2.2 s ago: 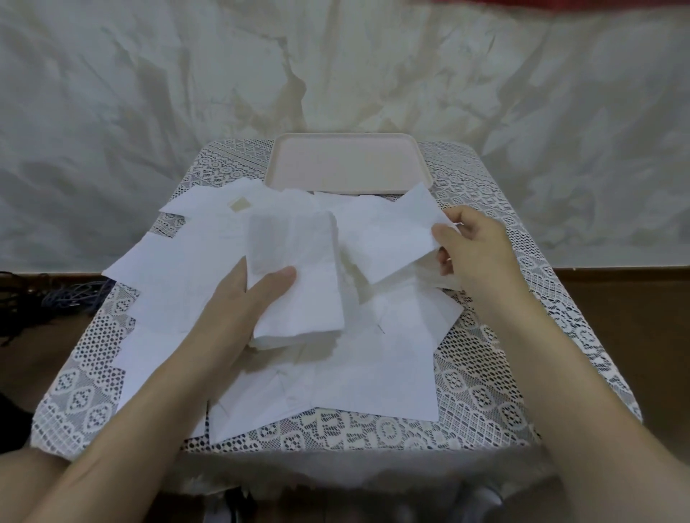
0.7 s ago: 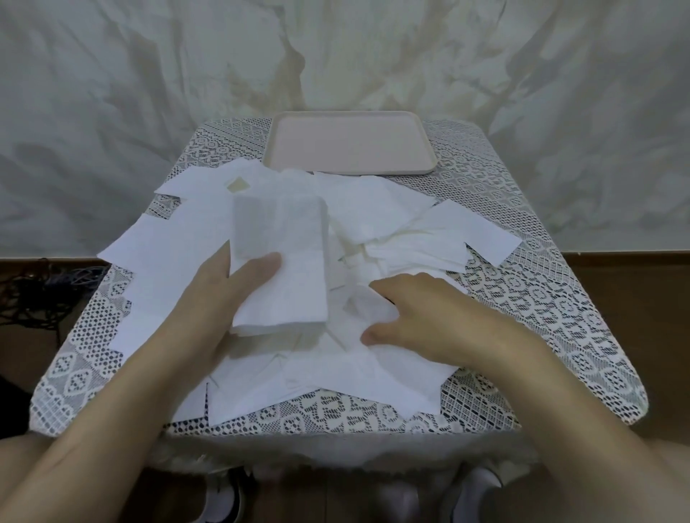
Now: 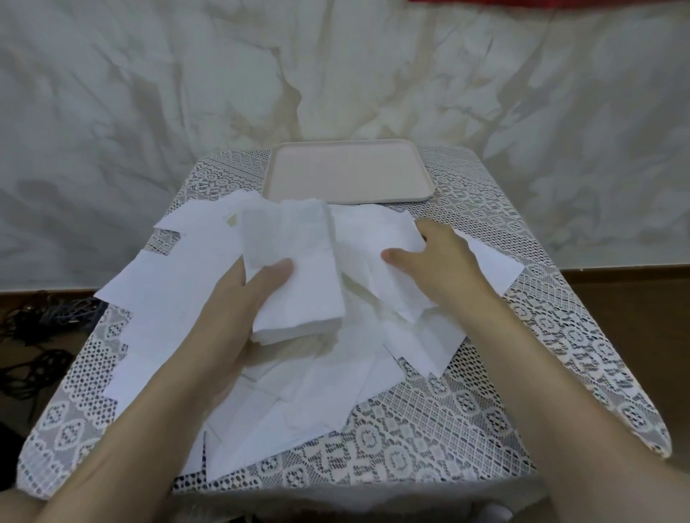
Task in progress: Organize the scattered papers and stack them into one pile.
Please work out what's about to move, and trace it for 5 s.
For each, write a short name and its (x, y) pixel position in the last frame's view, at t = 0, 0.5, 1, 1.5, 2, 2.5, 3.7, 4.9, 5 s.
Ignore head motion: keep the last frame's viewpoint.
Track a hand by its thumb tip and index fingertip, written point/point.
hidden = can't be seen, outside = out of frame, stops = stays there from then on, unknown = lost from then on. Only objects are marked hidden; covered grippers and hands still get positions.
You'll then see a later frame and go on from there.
thick stack of white paper napkins: (292, 270) (286, 280) (285, 286) (280, 286) (283, 285) (284, 287) (292, 291) stops
small bunch of white paper napkins: (386, 264) (408, 308) (417, 339) (400, 275) (404, 281) (394, 279) (371, 281) (355, 289) (355, 289)
left hand: (285, 261)/(294, 248) (282, 272)/(290, 255) (283, 280)/(289, 266) (280, 281)/(288, 270) (280, 282)/(289, 268) (282, 281)/(290, 268) (280, 271)/(289, 250) (285, 271)/(292, 257) (285, 271)/(292, 256)
right hand: (387, 245)/(403, 237) (390, 280)/(395, 280) (400, 329)/(394, 311) (401, 255)/(403, 251) (408, 267)/(415, 257) (402, 264)/(412, 273) (362, 276)/(364, 278) (354, 274)/(360, 298) (356, 275)/(360, 295)

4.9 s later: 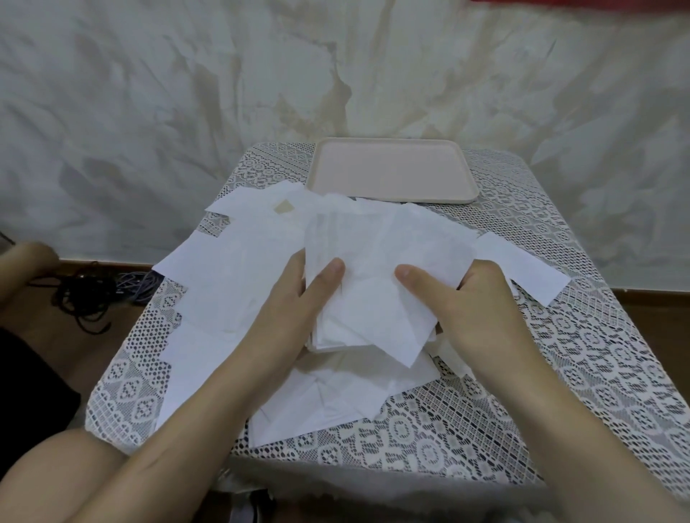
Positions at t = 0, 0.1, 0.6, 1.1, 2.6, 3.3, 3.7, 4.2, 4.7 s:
thick stack of white paper napkins: (340, 280) (340, 281) (340, 281) (342, 282) (354, 282) (346, 267) (352, 259) (367, 253) (384, 245)
small bunch of white paper napkins: (401, 283) (402, 283) (405, 283) (385, 289) (382, 286) hidden hidden hidden hidden
left hand: (336, 259)/(341, 247) (336, 258)/(340, 246) (344, 260)/(339, 248) (341, 260)/(344, 252) (344, 255)/(344, 247) (330, 258)/(331, 240) (326, 248)/(325, 229) (358, 270)/(339, 212) (373, 281)/(353, 221)
right hand: (402, 268)/(405, 292) (404, 268)/(406, 288) (408, 266)/(408, 273) (389, 273)/(396, 294) (398, 255)/(400, 257) (369, 272)/(393, 244) (391, 299)/(391, 268) (397, 255)/(406, 215) (394, 279)/(417, 219)

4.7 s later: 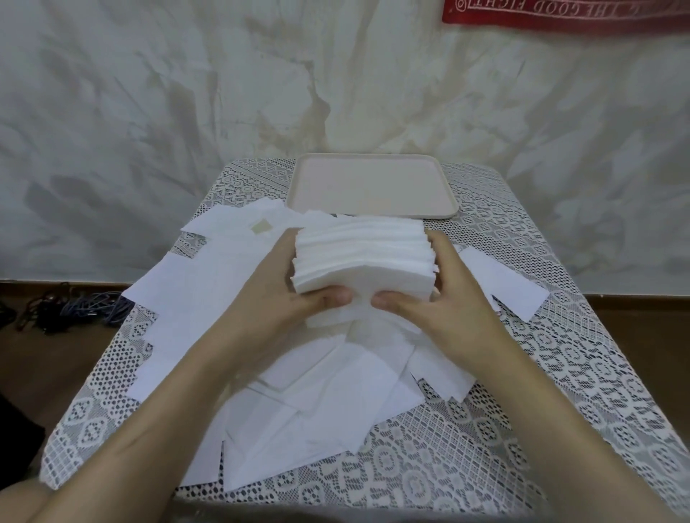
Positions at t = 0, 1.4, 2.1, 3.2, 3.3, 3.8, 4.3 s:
thick stack of white paper napkins: (363, 267) (392, 274) (388, 258) (361, 306) (356, 304) (336, 295) (309, 289)
left hand: (353, 305)/(332, 243) (373, 296)/(364, 242) (383, 274)/(367, 230) (347, 278)/(357, 278) (345, 288)/(359, 275) (337, 292)/(334, 261) (303, 282)/(310, 262)
right hand: (374, 302)/(396, 240) (401, 291)/(413, 240) (401, 266)/(415, 228) (376, 284)/(388, 250) (372, 282)/(383, 251) (376, 290)/(372, 274) (409, 288)/(428, 297)

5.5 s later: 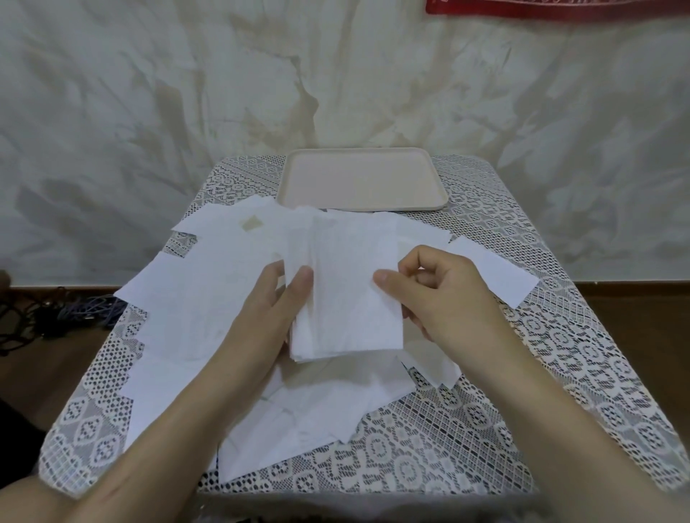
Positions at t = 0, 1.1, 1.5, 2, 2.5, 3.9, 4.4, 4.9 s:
thick stack of white paper napkins: (329, 291) (329, 296) (328, 299) (333, 308) (292, 284) (296, 288) (310, 296) (336, 309)
white paper napkin: hidden hidden hidden hidden (364, 333) (396, 308) (402, 279) (340, 302)
left hand: (306, 265)/(313, 256) (304, 287)/(313, 265) (324, 290)/(327, 267) (329, 299)/(330, 267) (294, 274)/(292, 260) (286, 266)/(294, 255) (307, 277)/(302, 255) (328, 289)/(325, 265)
right hand: (378, 271)/(406, 293) (360, 274)/(369, 280) (361, 274)/(365, 274) (355, 284)/(356, 282) (397, 300)/(405, 295) (407, 291)/(408, 301) (406, 265)/(395, 260) (339, 281)/(378, 298)

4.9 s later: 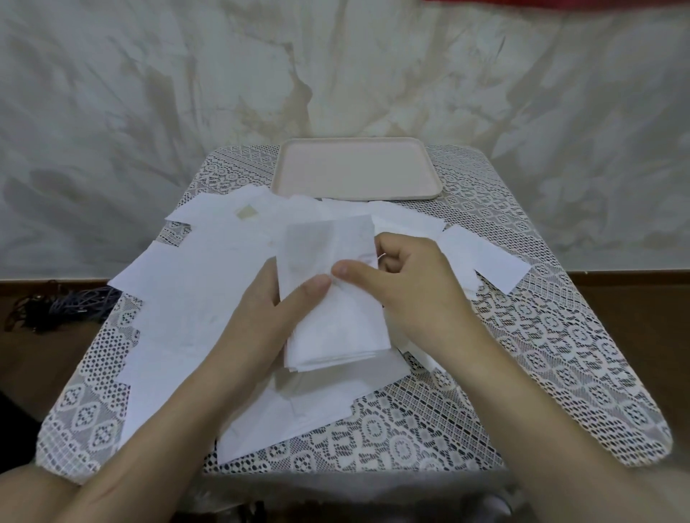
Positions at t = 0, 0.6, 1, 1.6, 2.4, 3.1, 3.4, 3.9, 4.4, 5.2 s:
thick stack of white paper napkins: (332, 294) (306, 281) (306, 283) (283, 272) stops
few white paper napkins: hidden (425, 324) (416, 326) (391, 328) (395, 294) (388, 261) (394, 300) (404, 291) (404, 304) (384, 302)
left hand: (324, 274)/(320, 251) (294, 266)/(300, 255) (295, 264)/(299, 254) (271, 255)/(281, 246) stops
right hand: (335, 266)/(374, 283) (424, 295)/(442, 293) (415, 306)/(441, 312) (395, 310)/(410, 314) (409, 280)/(422, 292) (410, 252)/(401, 250) (407, 286)/(425, 287) (428, 267)/(441, 277) (409, 291)/(430, 297) (399, 291)/(431, 304)

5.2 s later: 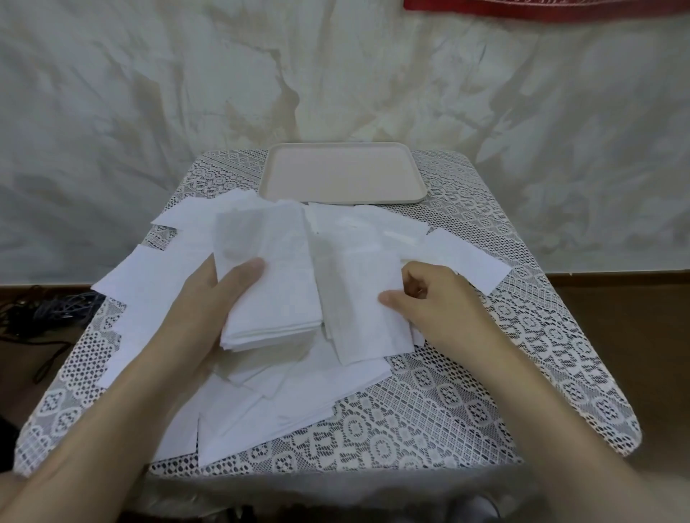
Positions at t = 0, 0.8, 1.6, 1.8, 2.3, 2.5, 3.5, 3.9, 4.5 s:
thick stack of white paper napkins: (267, 277) (268, 277) (271, 277) (273, 277) (285, 278) (288, 284) (324, 293) stops
few white paper napkins: (367, 304) (383, 279) (375, 279) (388, 281) (403, 239) (344, 279) (336, 284) (331, 283) (325, 286)
left hand: (256, 258)/(267, 251) (255, 260)/(265, 248) (256, 260)/(267, 248) (258, 260)/(268, 248) (275, 259)/(270, 242) (275, 250)/(274, 241) (303, 264)/(306, 255) (294, 262)/(300, 256) (301, 276)/(299, 260)
right hand: (382, 293)/(412, 305) (406, 270)/(424, 280) (390, 272)/(403, 279) (394, 272)/(393, 271) (408, 241)/(400, 236) (363, 268)/(357, 265) (339, 268)/(348, 270) (356, 250)/(370, 267) (344, 266)/(359, 276)

